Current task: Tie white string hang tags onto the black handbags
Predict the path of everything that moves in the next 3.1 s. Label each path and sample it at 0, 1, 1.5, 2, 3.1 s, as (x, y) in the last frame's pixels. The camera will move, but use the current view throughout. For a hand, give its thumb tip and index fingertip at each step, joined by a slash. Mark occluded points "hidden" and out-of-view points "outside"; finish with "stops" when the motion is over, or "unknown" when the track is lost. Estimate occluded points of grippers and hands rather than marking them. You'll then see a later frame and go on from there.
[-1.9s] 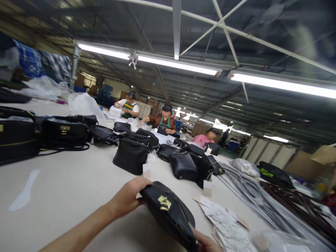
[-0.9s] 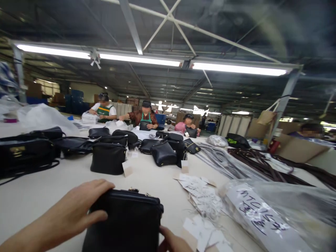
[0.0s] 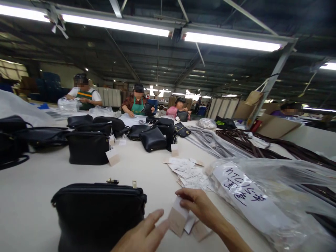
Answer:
black handbag with gold clasp: (100, 218) (100, 218) (100, 218) (105, 215) (115, 216)
right hand: (182, 204)/(174, 195) (186, 213)/(174, 202) (170, 205)/(162, 215) unknown

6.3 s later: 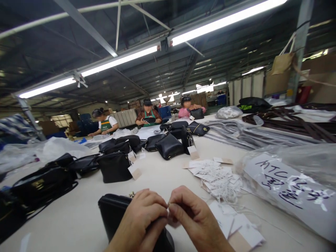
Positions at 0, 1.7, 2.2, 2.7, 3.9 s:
paper hang tag with white string: (174, 220) outside outside (164, 246) (175, 239)
left hand: (164, 215)/(170, 224) (165, 205)/(160, 222) (162, 195)/(161, 209) (163, 201)/(163, 212) (172, 216)/(163, 228)
right hand: (168, 203)/(173, 217) (183, 217)/(182, 222) unknown

